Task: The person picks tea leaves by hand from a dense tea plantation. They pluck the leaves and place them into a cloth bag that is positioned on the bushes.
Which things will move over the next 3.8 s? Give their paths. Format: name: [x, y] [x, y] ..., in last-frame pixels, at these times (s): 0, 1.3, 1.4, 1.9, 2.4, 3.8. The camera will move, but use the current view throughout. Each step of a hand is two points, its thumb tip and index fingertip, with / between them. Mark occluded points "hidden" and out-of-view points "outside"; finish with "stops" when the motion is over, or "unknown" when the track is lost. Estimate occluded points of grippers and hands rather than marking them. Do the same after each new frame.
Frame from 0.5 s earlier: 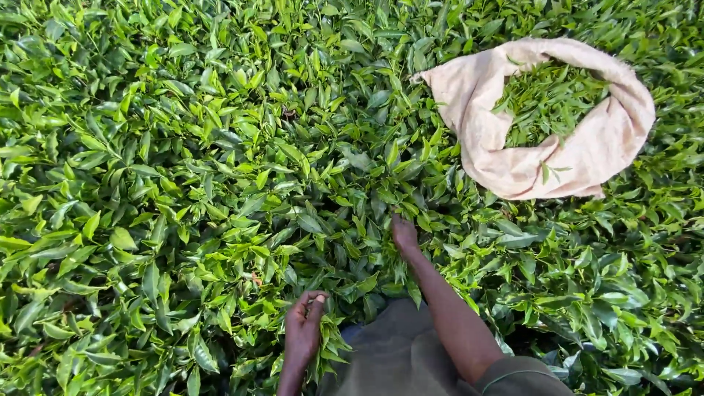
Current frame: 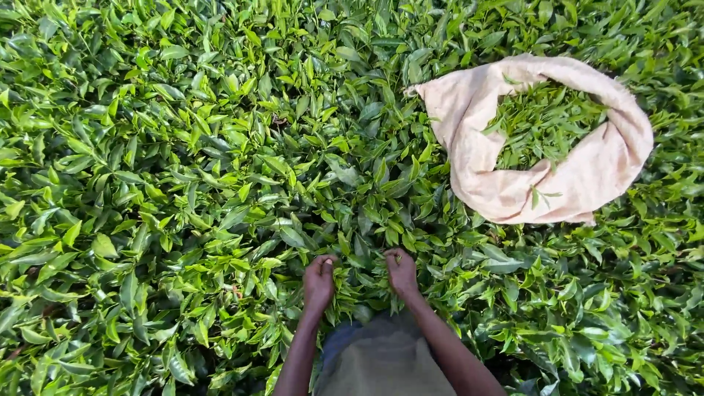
bunch of plucked tea leaves: [342, 293] [354, 262] [347, 248] [335, 252] [354, 306] [494, 261]
bunch of plucked tea leaves: [386, 288] [394, 246] [397, 247] [450, 261] [420, 207] [497, 267]
left hand: [327, 262]/[338, 261] [334, 235]/[329, 238] [320, 221]/[324, 220] [309, 220]/[318, 228] [339, 271]/[351, 273] [539, 220]/[514, 198]
right hand: [389, 255]/[382, 254] [390, 214]/[391, 212] [389, 210]/[395, 222] [451, 218]/[440, 236] [428, 178]/[421, 173] [493, 229]/[482, 218]

